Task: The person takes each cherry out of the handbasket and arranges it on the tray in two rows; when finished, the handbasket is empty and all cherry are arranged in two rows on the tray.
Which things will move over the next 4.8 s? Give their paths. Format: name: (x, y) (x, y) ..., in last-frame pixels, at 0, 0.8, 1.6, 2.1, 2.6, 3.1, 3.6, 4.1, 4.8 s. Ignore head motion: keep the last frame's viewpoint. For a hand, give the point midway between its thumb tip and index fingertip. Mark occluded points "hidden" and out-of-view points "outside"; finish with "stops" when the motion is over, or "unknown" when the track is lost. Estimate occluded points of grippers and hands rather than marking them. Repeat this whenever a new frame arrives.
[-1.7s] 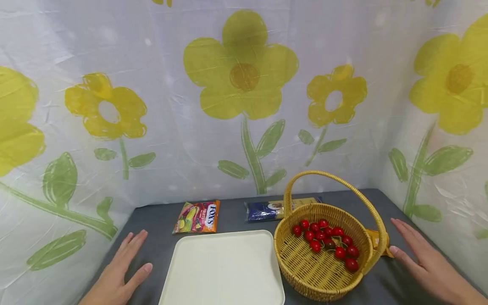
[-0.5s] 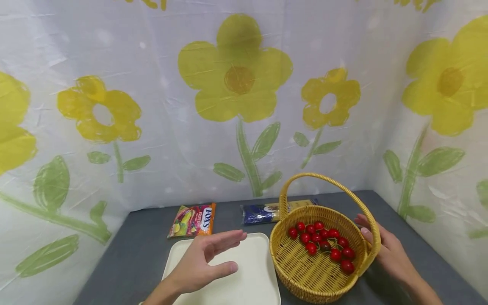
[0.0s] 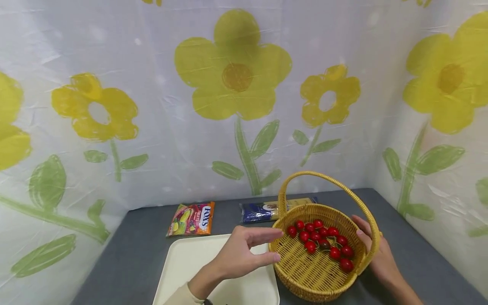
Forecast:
red cherry: (310, 247) (310, 247) (310, 250) (307, 249) (309, 251) (313, 248) (306, 232) (262, 238) (226, 245)
left hand: (275, 241) (312, 239) (303, 251) (304, 250) (306, 252) (310, 248) (303, 231) (263, 238) (226, 243)

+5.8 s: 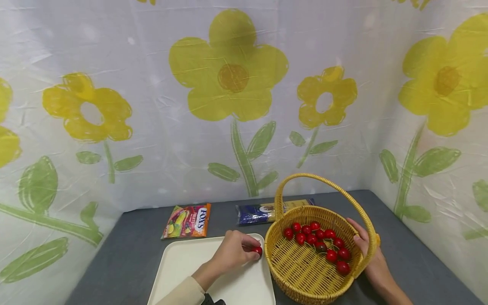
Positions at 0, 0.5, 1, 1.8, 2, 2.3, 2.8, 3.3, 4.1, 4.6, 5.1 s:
red cherry: (343, 268) (343, 268) (343, 268) (343, 268) (343, 268) (343, 268) (343, 268) (341, 277) (330, 274) (314, 261) (267, 263)
left hand: (254, 249) (258, 250) (255, 245) (279, 238) (302, 239) (327, 250) (336, 264) (333, 275) (325, 272) (310, 261) (265, 260)

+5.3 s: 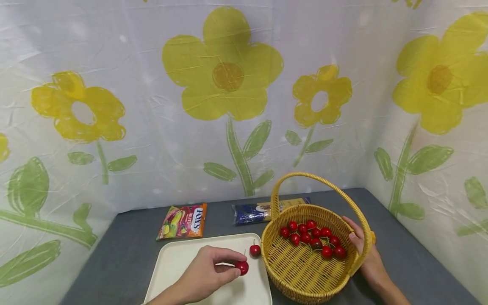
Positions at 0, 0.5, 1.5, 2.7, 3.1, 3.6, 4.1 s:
red cherry: (242, 267) (216, 261) (244, 251) stops
left hand: (240, 263) (216, 261) (241, 250) (240, 238) (269, 235) (307, 235) (297, 237)

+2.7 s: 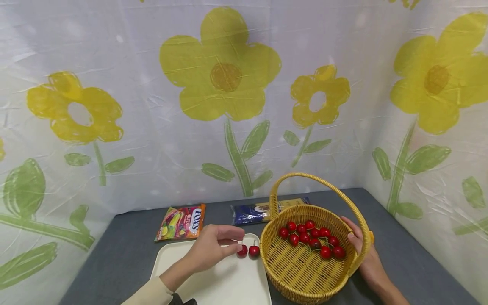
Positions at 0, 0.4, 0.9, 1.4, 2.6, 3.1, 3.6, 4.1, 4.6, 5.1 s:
red cherry: (294, 240) (294, 240) hidden hidden (299, 247) (251, 242) (208, 249) (198, 252) (217, 244) (229, 250)
left hand: (238, 239) (268, 235) (306, 235) (296, 238) (295, 247) (250, 242) (208, 248) (198, 252) (215, 244) (227, 249)

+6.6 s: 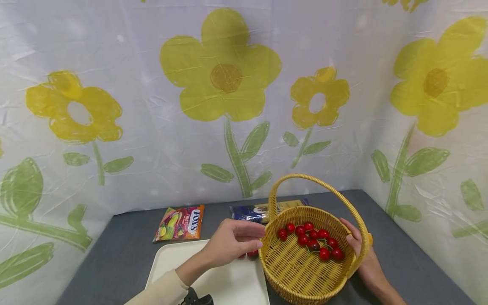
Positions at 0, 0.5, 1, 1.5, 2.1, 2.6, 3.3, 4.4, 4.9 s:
red cherry: (303, 240) (303, 240) hidden hidden hidden (285, 248) (207, 250) (213, 252) (218, 252)
left hand: (259, 234) (301, 234) (310, 235) (296, 249) (309, 257) (282, 244) (205, 246) (211, 250) (216, 252)

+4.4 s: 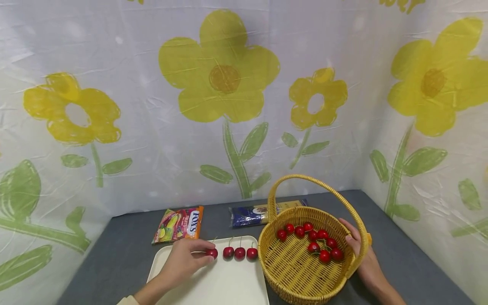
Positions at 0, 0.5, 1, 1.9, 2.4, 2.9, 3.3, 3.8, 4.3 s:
left hand: (210, 252) (215, 253) (216, 253) (241, 239) (295, 238) (314, 240) (306, 248) (309, 249) (308, 259)

